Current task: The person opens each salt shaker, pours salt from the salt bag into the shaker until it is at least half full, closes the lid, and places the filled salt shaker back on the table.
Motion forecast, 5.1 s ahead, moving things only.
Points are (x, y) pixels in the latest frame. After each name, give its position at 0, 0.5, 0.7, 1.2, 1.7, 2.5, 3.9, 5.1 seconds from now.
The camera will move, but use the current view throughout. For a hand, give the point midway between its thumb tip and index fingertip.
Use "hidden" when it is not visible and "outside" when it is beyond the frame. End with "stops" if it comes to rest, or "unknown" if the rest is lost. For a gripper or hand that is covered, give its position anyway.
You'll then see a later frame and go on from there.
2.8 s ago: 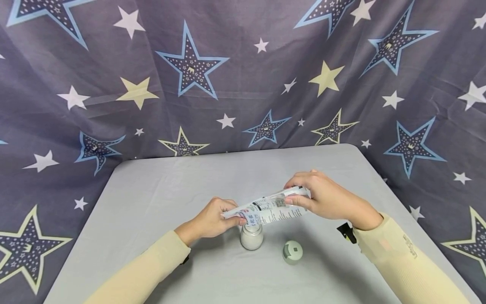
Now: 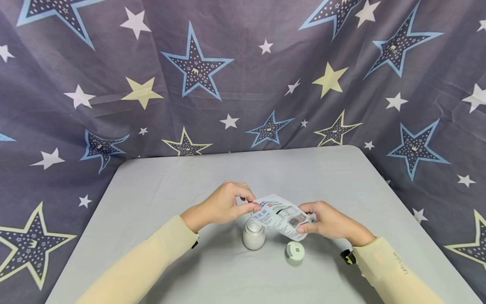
white printed salt bag: (280, 215) (280, 213) (279, 211) (280, 210) (279, 207) (279, 204) (283, 195) (281, 189)
left hand: (252, 209) (254, 205) (254, 202) (257, 198) (258, 193) (265, 188) (275, 179) (274, 171)
right hand: (288, 226) (285, 224) (283, 223) (282, 221) (280, 217) (280, 214) (276, 201) (276, 200)

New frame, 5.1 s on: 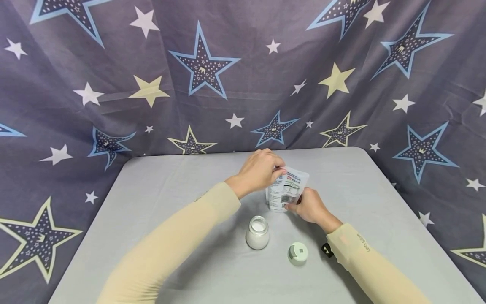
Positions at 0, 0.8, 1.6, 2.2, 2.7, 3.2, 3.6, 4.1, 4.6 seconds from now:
left hand: (279, 171) (281, 171) (262, 174) (252, 179) (243, 189) (241, 200) (241, 210) (240, 214) (238, 217)
right hand: (281, 200) (281, 201) (285, 201) (288, 199) (290, 200) (291, 204) (293, 207) (294, 218) (294, 232)

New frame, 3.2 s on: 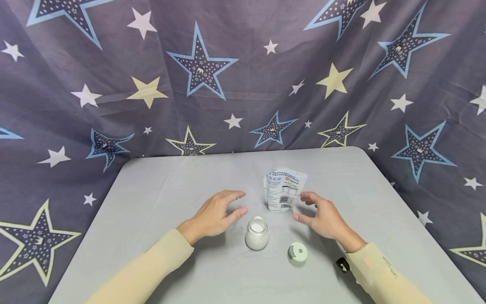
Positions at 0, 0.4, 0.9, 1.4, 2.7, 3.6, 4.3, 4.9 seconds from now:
pale green shaker lid: (298, 253) (298, 253) (298, 253) (298, 253) (297, 252) (292, 239) (285, 231) (283, 227)
left hand: (240, 201) (240, 210) (238, 214) (237, 217) (236, 219) (238, 225) (246, 232) (251, 236)
right hand: (290, 204) (292, 207) (293, 218) (293, 232) (289, 254) (285, 238) (279, 231) (276, 225)

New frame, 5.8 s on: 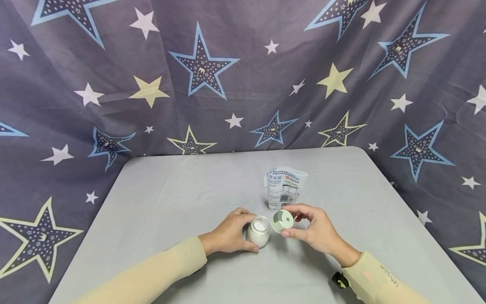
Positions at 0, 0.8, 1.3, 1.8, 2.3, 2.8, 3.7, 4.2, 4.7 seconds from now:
right hand: (276, 221) (272, 219) (270, 219) (269, 219) (268, 220) (267, 221) (265, 224) stops

